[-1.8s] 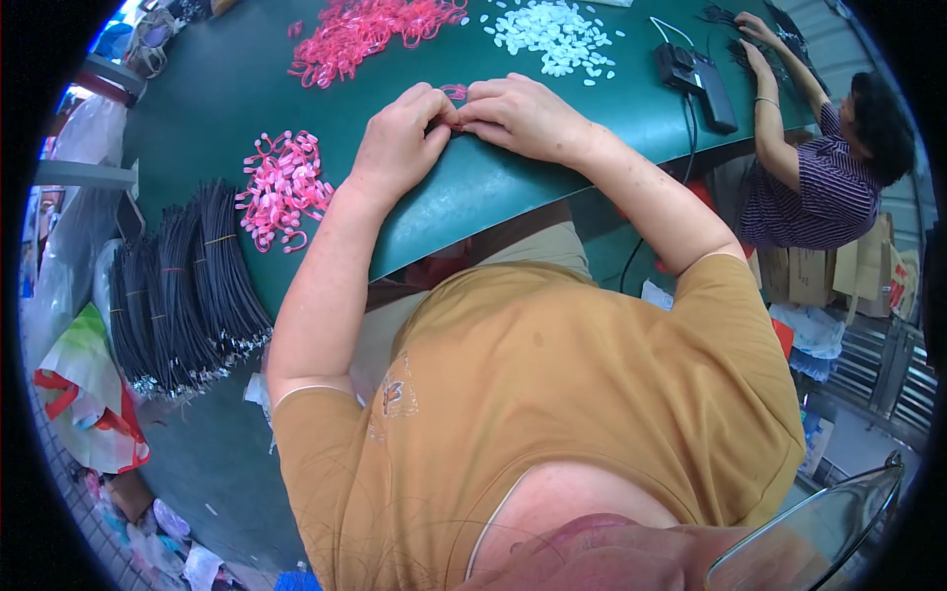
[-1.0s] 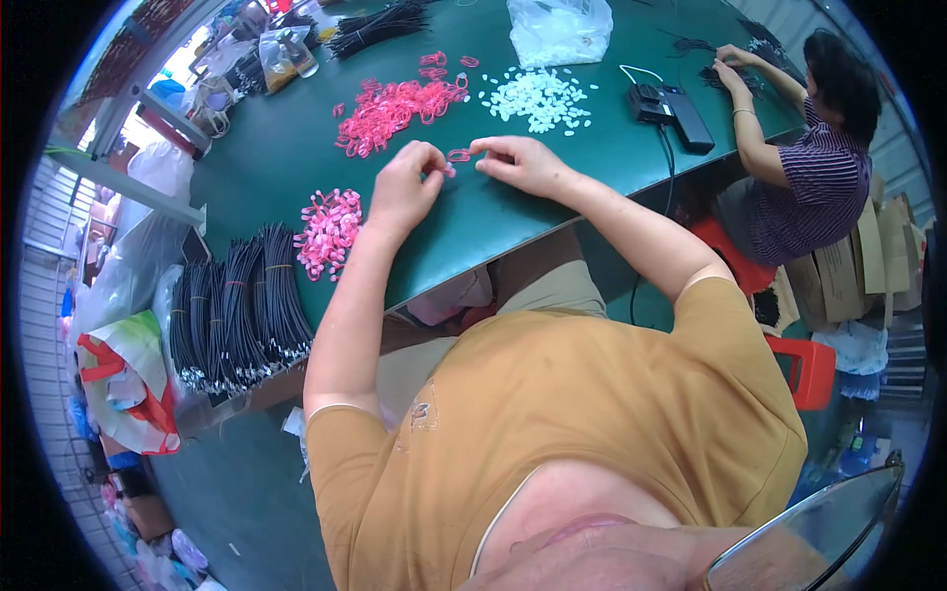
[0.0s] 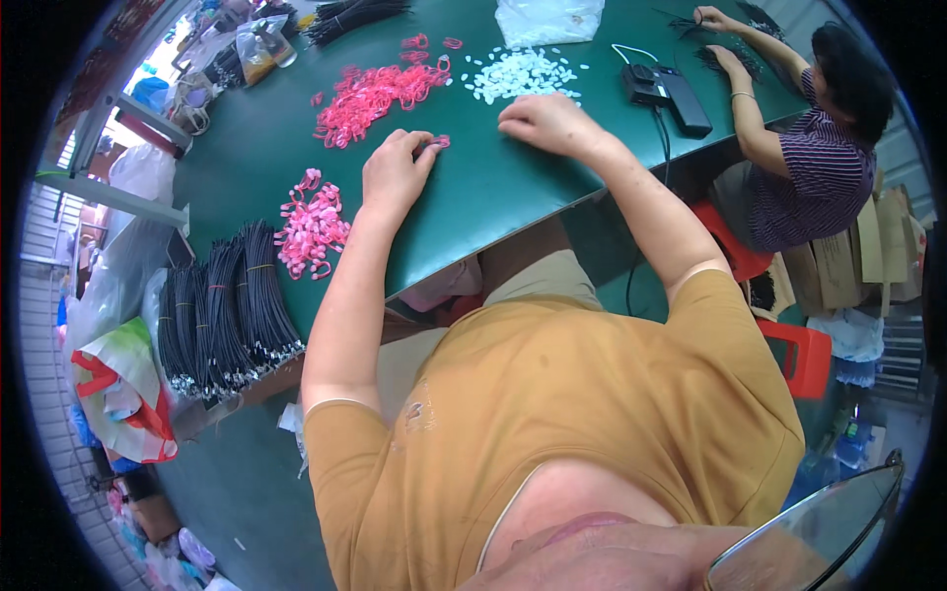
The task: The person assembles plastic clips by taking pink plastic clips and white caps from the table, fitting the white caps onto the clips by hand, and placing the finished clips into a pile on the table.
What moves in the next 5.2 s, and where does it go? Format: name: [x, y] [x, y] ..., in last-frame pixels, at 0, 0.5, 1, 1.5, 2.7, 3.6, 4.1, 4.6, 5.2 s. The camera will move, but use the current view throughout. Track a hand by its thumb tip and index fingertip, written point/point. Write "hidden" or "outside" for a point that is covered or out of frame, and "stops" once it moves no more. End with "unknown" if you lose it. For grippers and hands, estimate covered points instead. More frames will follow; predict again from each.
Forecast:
small bunch of pink plastic clips: [441, 142] [439, 172] stops
small white cap: hidden [557, 115] [506, 149] [504, 148] hidden [446, 173] stops
left hand: [434, 148]/[428, 141] [433, 165]/[441, 154] [434, 172]/[441, 162] [432, 175]/[438, 167] stops
right hand: [505, 126]/[505, 124] [559, 112]/[563, 112] [510, 146]/[507, 143] [514, 140]/[519, 137] [451, 165]/[450, 160] [449, 171]/[445, 167] [451, 172]/[448, 171] [470, 157]/[468, 152] [497, 133]/[494, 125]

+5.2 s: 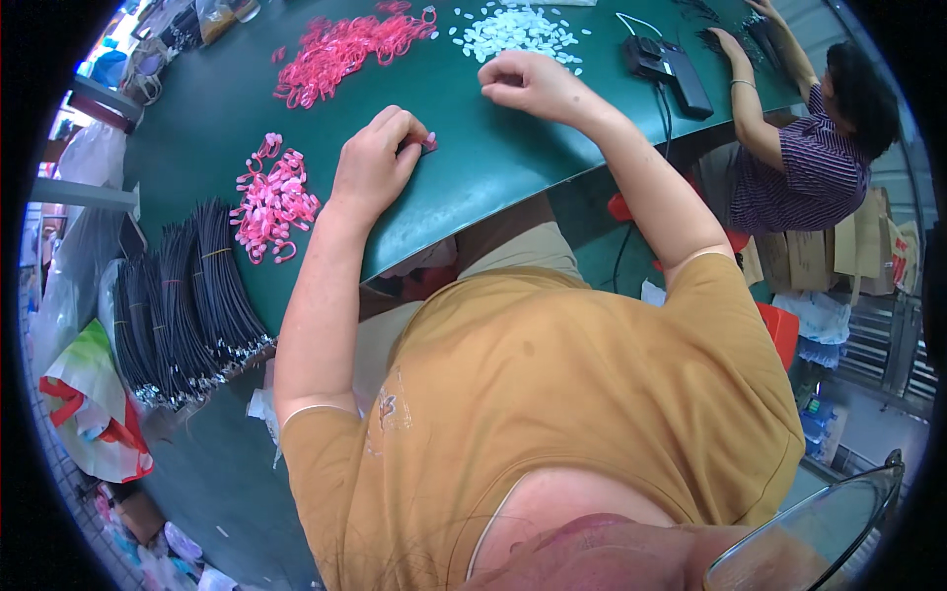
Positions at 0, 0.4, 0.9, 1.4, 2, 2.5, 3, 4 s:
small bunch of pink plastic clips: [429, 143] [431, 142] [431, 141] [429, 144] [430, 143] [431, 143] [415, 136] [378, 121]
small white cap: hidden [464, 130] [435, 134] hidden hidden hidden hidden [384, 118]
left hand: [412, 142]/[415, 137] [413, 141]/[417, 136] [419, 142]/[418, 135] [418, 142]/[417, 136] [418, 141]/[418, 137] [417, 142]/[416, 134] [420, 141]/[417, 134] [369, 120]/[368, 114]
right hand: [488, 94]/[484, 85] [470, 130]/[463, 124] [443, 136]/[437, 132] [435, 141]/[431, 134] [440, 148]/[436, 141] [445, 141]/[435, 134] [443, 147]/[443, 146] [455, 137]/[446, 132]

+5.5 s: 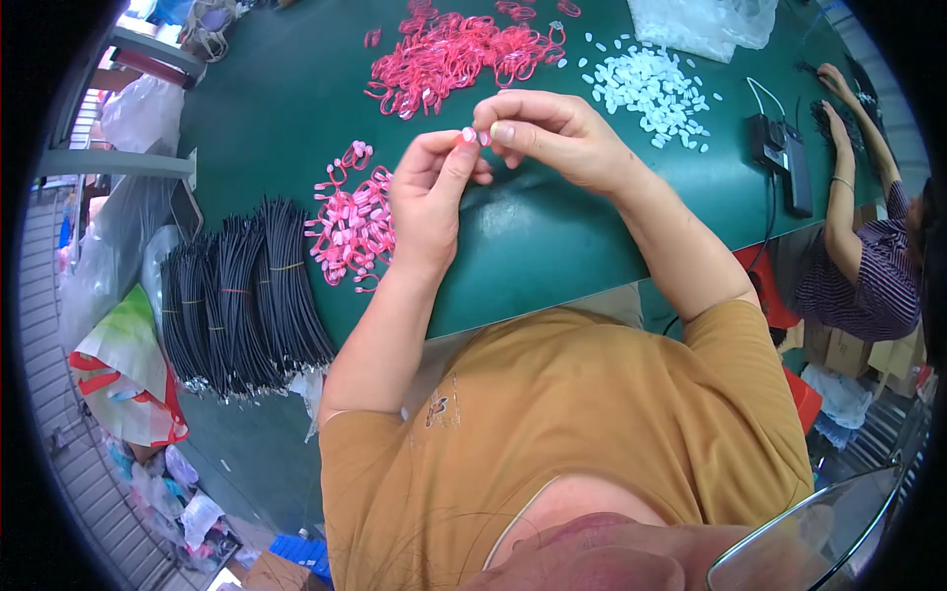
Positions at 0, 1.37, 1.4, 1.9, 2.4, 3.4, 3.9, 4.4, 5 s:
small bunch of pink plastic clips: hidden hidden hidden hidden [523, 190] [479, 230] [489, 245] [524, 239] [518, 240]
tangled pink plastic clips: hidden hidden hidden [412, 105] [497, 170] [485, 157] stops
left hand: [464, 144]/[469, 137] [337, 165]/[342, 142] [342, 158]/[347, 136] [382, 104]/[398, 92] [472, 178]/[471, 168] [480, 233]/[468, 231] [477, 244]/[469, 245] [512, 240]/[498, 239] [516, 256]/[501, 254]
right hand: [495, 135]/[473, 133] [570, 24]/[537, 26] [569, 24]/[535, 27] [550, 26]/[524, 25] [539, 27]/[519, 36] [525, 209]/[540, 203] [669, 537]/[659, 510] outside outside

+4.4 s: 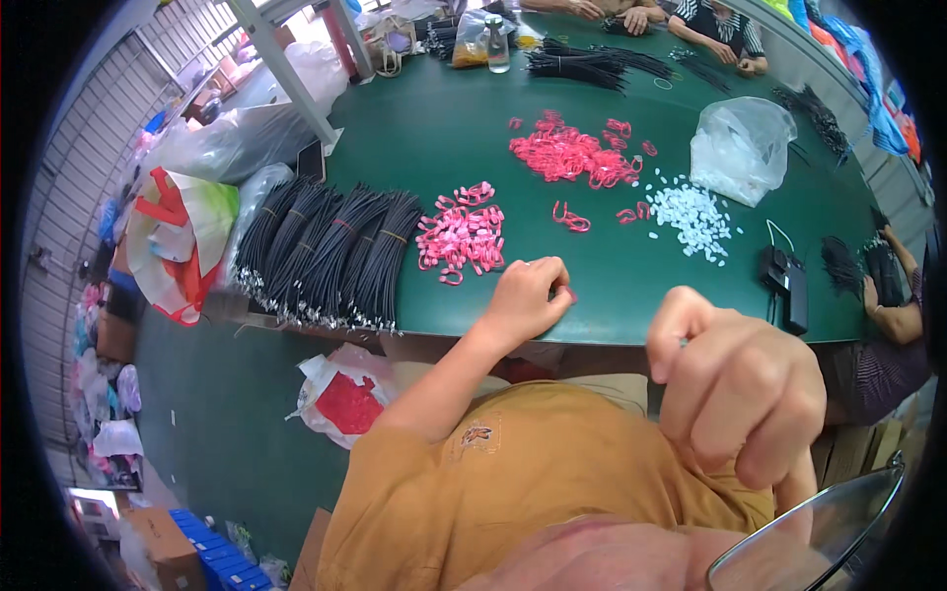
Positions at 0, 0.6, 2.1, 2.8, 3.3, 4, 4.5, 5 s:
small bunch of pink plastic clips: [571, 295] [566, 295] [541, 286] [547, 285] [547, 286] [549, 291] stops
left hand: [563, 290]/[554, 285] [562, 303]/[552, 297] [545, 273]/[533, 272] [540, 280]/[547, 272] [540, 281]/[545, 274] [541, 288]/[541, 283] stops
right hand: [765, 542]/[736, 490] [655, 559]/[664, 485] [554, 291]/[555, 270] [594, 274]/[597, 263] [648, 227]/[651, 226] [595, 260]/[605, 254] [603, 263]/[612, 262] [607, 259]/[611, 256]

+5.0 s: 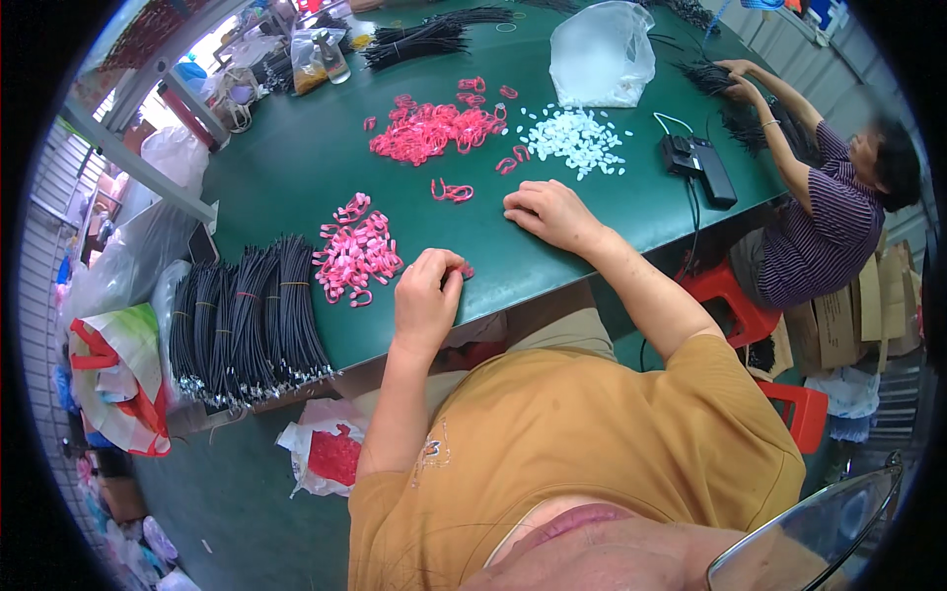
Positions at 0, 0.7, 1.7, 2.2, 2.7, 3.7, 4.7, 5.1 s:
small white cap: hidden hidden [459, 68] [473, 228] [476, 254] [461, 241] [473, 244] hidden
right hand: [510, 216]/[513, 211] [504, 205]/[504, 199] [476, 75]/[470, 55] [479, 232]/[478, 220] [482, 258]/[481, 252] [475, 238]/[472, 233] [485, 248]/[479, 243] [472, 260]/[469, 255]

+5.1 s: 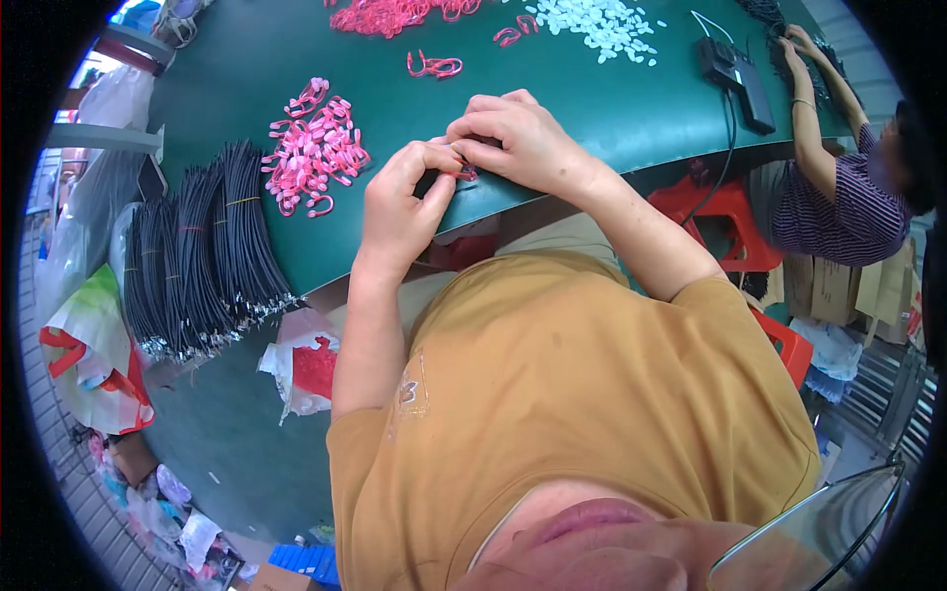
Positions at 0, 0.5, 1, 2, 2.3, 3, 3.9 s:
small bunch of pink plastic clips: [466, 173] [454, 164] [442, 159] [483, 185] [491, 175] [480, 168] [478, 168]
left hand: [450, 170]/[451, 167] [443, 164]/[440, 160] [432, 159]/[422, 153] [465, 186]/[464, 184] [475, 181]/[477, 177] [465, 172]/[468, 167] [466, 171]/[471, 166]
right hand: [458, 149]/[455, 143] [460, 148]/[452, 134] [446, 143]/[438, 136] [466, 149]/[458, 147] [480, 134]/[474, 136] [497, 95]/[491, 89] [510, 103]/[507, 94]

